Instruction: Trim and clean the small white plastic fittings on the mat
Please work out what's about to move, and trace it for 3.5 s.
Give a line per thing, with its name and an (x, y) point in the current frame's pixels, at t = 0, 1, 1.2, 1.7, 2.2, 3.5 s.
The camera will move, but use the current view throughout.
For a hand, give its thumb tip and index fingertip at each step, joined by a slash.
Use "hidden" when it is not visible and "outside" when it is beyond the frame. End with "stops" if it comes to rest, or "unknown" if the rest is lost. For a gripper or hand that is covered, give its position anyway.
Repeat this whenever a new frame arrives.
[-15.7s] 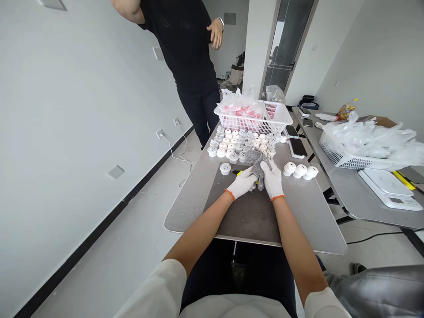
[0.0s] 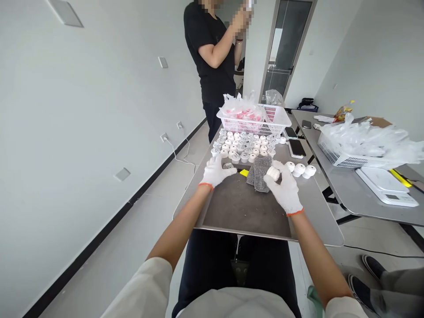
white round plastic cap: (273, 174) (255, 186) (252, 189) (250, 186) (245, 197) (248, 195)
gray-white round fitting base: (227, 166) (246, 184) (244, 187) (244, 185) (239, 195) (242, 192)
left hand: (237, 171)/(226, 159) (247, 177)/(245, 190) (245, 178)/(242, 192) (244, 181)/(246, 185) (241, 187)/(239, 194) (243, 185)/(241, 193)
right hand: (266, 177)/(272, 164) (251, 193)/(252, 175) (248, 197)/(247, 180) (247, 186)/(246, 182) (237, 203)/(238, 188) (242, 201)/(245, 186)

